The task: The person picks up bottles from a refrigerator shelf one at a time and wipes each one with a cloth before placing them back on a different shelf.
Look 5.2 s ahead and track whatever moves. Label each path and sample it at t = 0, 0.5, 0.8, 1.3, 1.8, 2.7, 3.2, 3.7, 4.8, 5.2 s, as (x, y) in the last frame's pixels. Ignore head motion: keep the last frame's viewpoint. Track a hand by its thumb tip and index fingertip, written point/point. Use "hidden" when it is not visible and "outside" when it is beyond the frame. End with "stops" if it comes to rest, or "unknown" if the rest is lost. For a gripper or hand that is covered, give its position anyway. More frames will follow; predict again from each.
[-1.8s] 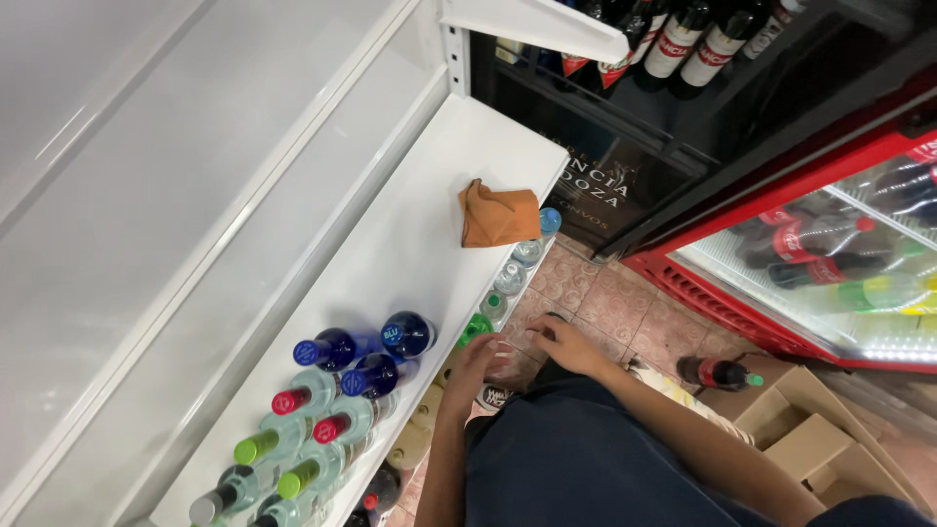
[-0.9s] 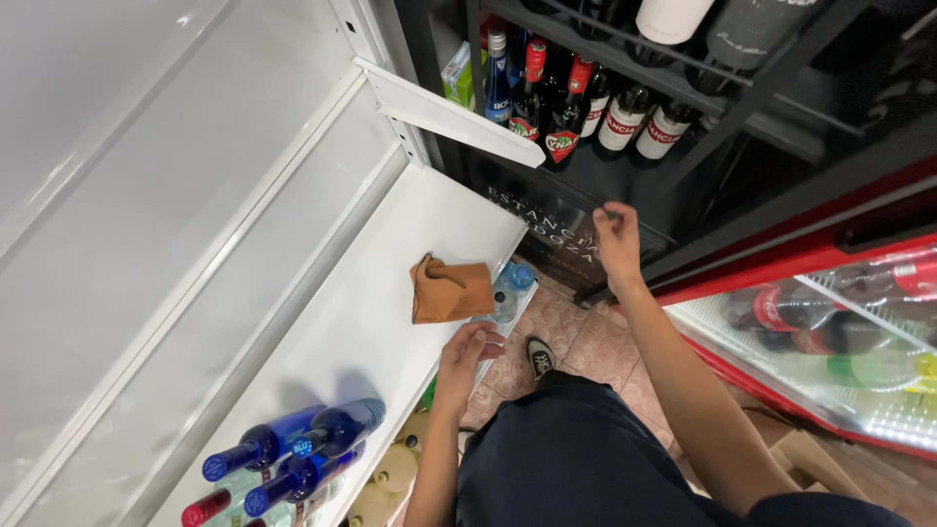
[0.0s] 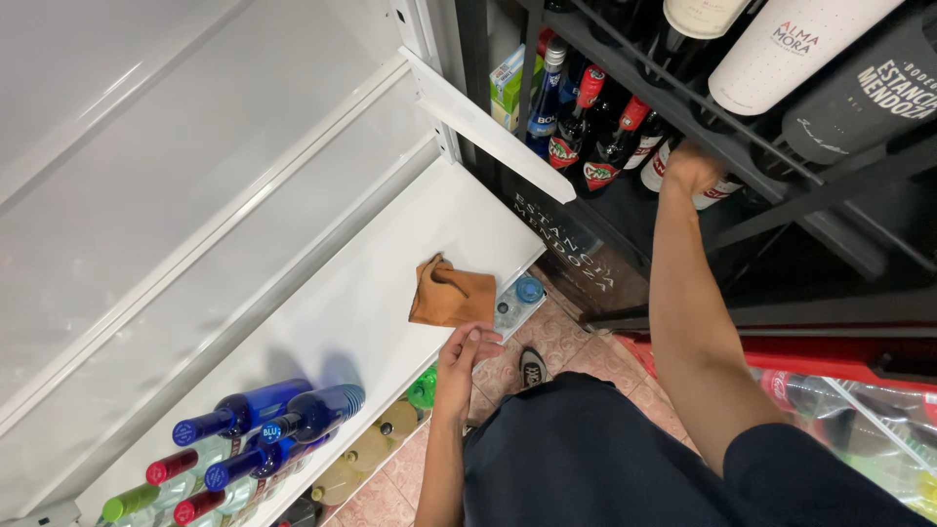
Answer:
orange cloth: (452, 294) (452, 294) (452, 294) (452, 294) (452, 294) (452, 294) (452, 294) (455, 296) (447, 327) (491, 262)
green Gancia bottle: (660, 164) (652, 187) (653, 186) (652, 192) (650, 197) (528, 324) (413, 340) (340, 407) (487, 347) (528, 330)
left hand: (475, 339)/(490, 331) (468, 340)/(483, 333) (465, 338)/(481, 331) (474, 338)/(490, 330) (489, 339)/(504, 329) (463, 351)/(469, 329) (433, 424)/(393, 356) (371, 498)/(370, 424) unknown
right hand: (705, 136)/(709, 142) (681, 137)/(712, 142) (680, 147)/(721, 147) (662, 151)/(689, 155) (654, 182)/(679, 171) (566, 280)/(543, 269) (396, 300)/(390, 291) (421, 319)/(431, 290) (484, 323)/(472, 343) (500, 262)/(493, 267)

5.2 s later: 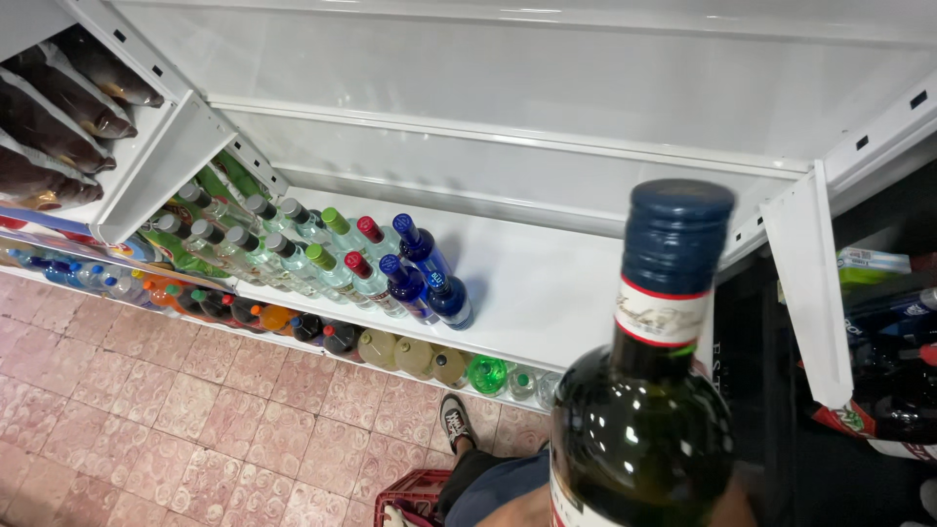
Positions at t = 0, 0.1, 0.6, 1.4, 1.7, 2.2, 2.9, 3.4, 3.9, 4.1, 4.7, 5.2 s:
orange cloth: (691, 358) (730, 359) (642, 295) (615, 316) (639, 352) (684, 275) (672, 292) (627, 408) (678, 400) (624, 390) (576, 372) (570, 354)
green Gancia bottle: (644, 432) (616, 418) (585, 329) (550, 287) (580, 294) (599, 318) (596, 319) (603, 312) (618, 358) (566, 377) (545, 310) (520, 322)
left hand: outside/(579, 471) outside/(619, 492) (573, 430)/(608, 389) (552, 388)/(580, 340) (588, 421)/(608, 354) (593, 445)/(612, 379) (598, 437)/(582, 362) (583, 468)/(577, 337) (543, 415)/(555, 261) (571, 241)/(592, 265) (541, 207)/(546, 260) (501, 208)/(510, 269)
right hand: (692, 366)/(682, 363) (717, 398)/(701, 398) (611, 354)/(616, 299) (598, 376)/(592, 350) (592, 380)/(591, 364) (661, 336)/(635, 382) (589, 375)/(602, 322) (556, 428)/(567, 371) (593, 452)/(593, 371) (587, 432)/(559, 366) (523, 477)/(556, 406) (530, 447)/(553, 367)

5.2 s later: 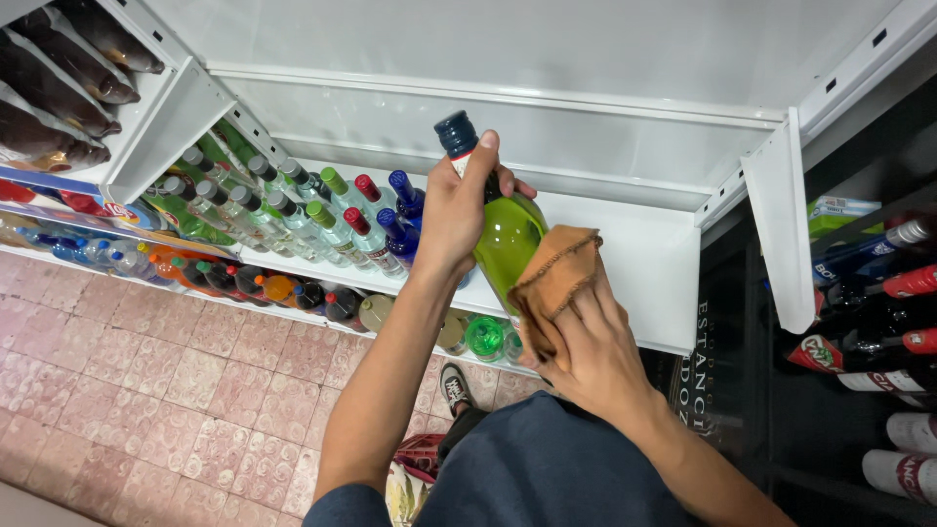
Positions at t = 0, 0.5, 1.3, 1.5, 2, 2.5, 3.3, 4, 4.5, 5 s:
orange cloth: (556, 281) (600, 317) (610, 328) (581, 274) (599, 278) (617, 275) stops
green Gancia bottle: (509, 246) (511, 251) (544, 294) (544, 312) (524, 336) (555, 339) (573, 282) (500, 277) (470, 250) (470, 246)
left hand: (490, 138)/(500, 197) (447, 148)/(465, 181) (516, 215)/(512, 244) (532, 252)/(520, 278) (539, 303)/(516, 326) (604, 309)/(583, 307) (576, 360)/(538, 286) (500, 337)/(497, 277) (444, 355)/(452, 343) (422, 338)/(432, 329)
right hand: (521, 371)/(542, 300) (619, 294)/(581, 279) (623, 259)/(566, 271) (575, 262)/(571, 276) (592, 254)/(602, 258) (565, 402)/(553, 344) (544, 344)/(559, 261) (492, 263)/(498, 243) (468, 254)/(477, 242) (467, 248)/(476, 238)

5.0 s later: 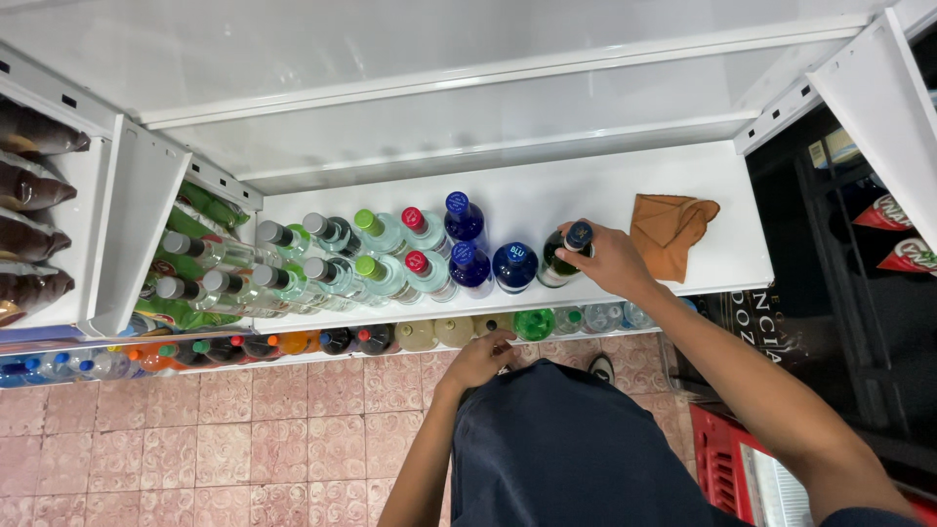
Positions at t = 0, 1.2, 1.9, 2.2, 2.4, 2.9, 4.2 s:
left hand: (519, 362)/(519, 347) (511, 357)/(508, 345) (501, 310)/(507, 306) (510, 279)/(502, 251) (518, 272)/(509, 244) stops

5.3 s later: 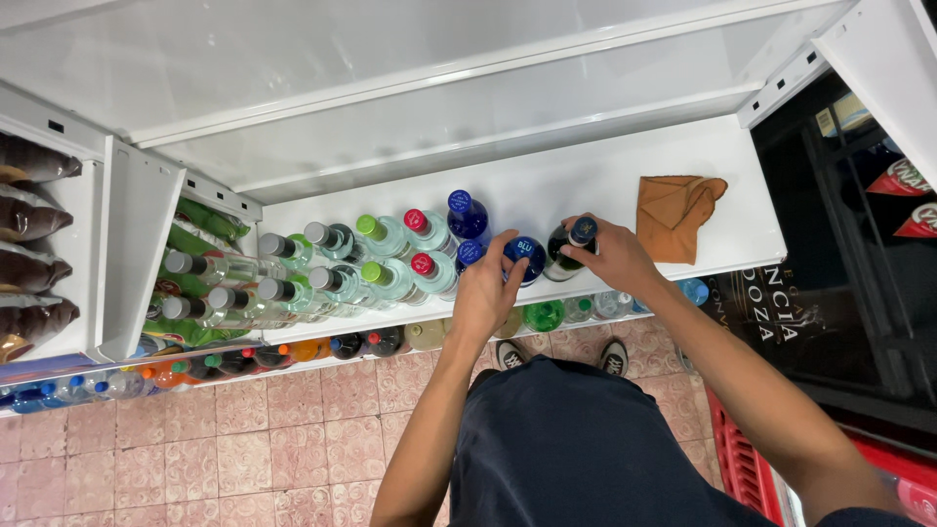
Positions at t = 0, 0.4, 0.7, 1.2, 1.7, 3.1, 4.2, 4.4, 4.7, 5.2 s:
left hand: (525, 271)/(518, 242) (535, 270)/(528, 241) (577, 299)/(585, 290) (667, 353)/(672, 355) (717, 324)/(722, 331) (759, 311)/(764, 318) (744, 305)/(745, 313) (744, 306)/(745, 314) (748, 308)/(748, 317) (818, 317)/(811, 295)
right hand: (568, 255)/(566, 237) (564, 259)/(568, 233) (595, 277)/(607, 245) (657, 364)/(657, 363) (792, 352)/(789, 348) outside outside outside outside (901, 312)/outside

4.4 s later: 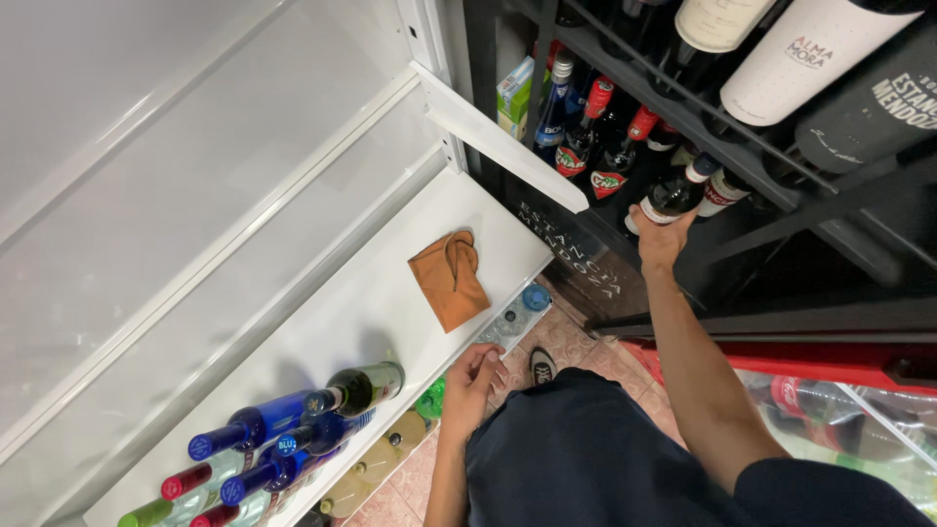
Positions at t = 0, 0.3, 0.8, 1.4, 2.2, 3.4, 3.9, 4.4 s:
orange cloth: (449, 280) (449, 280) (449, 280) (449, 280) (447, 284) (441, 285) (458, 294) (367, 342)
green Gancia bottle: (671, 198) (665, 210) (654, 256) (552, 308) (352, 419) (308, 471) (325, 462) (429, 431)
left hand: (496, 362)/(505, 364) (499, 362)/(508, 365) (535, 350)/(528, 328) (554, 395)/(507, 300) (407, 484)/(350, 421) outside/(323, 474) outside/(340, 468) (455, 493)/(432, 412)
right hand: (634, 214)/(701, 198) (630, 225)/(694, 207) (605, 288)/(637, 249) (532, 373)/(521, 332) (452, 293)/(468, 291) (434, 300)/(454, 288) (460, 299)/(458, 281) (404, 466)/(380, 403)

